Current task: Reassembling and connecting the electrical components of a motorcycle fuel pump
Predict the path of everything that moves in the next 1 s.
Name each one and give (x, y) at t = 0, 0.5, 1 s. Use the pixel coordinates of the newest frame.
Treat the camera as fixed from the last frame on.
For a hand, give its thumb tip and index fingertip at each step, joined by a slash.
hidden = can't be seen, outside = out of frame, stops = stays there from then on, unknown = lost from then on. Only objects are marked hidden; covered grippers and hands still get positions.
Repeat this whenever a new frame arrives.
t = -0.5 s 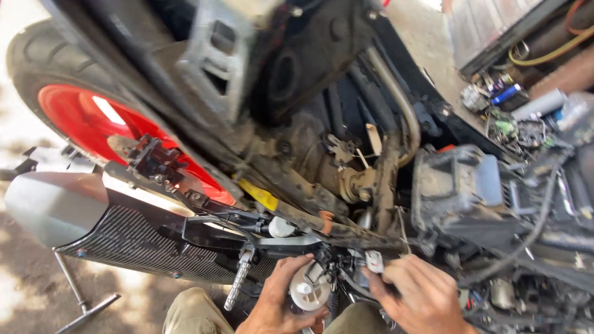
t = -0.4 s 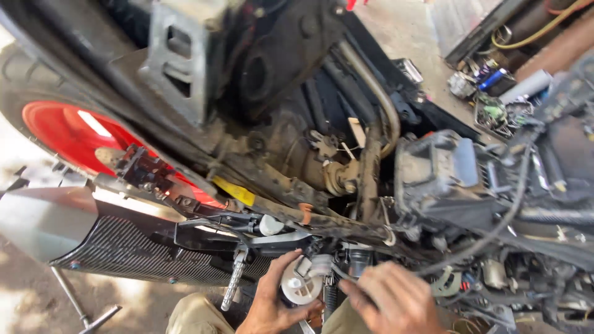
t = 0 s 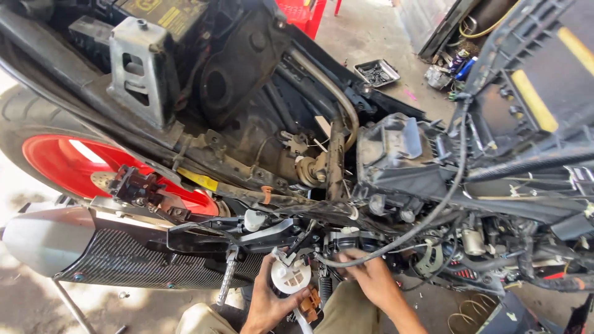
white fuel pump assembly: (291, 276) (298, 284) (292, 288)
left hand: (310, 291)/(288, 252) (316, 302)/(297, 260) (313, 296)/(293, 265)
right hand: (338, 262)/(334, 268) (312, 252)/(315, 255) (304, 251)/(314, 261)

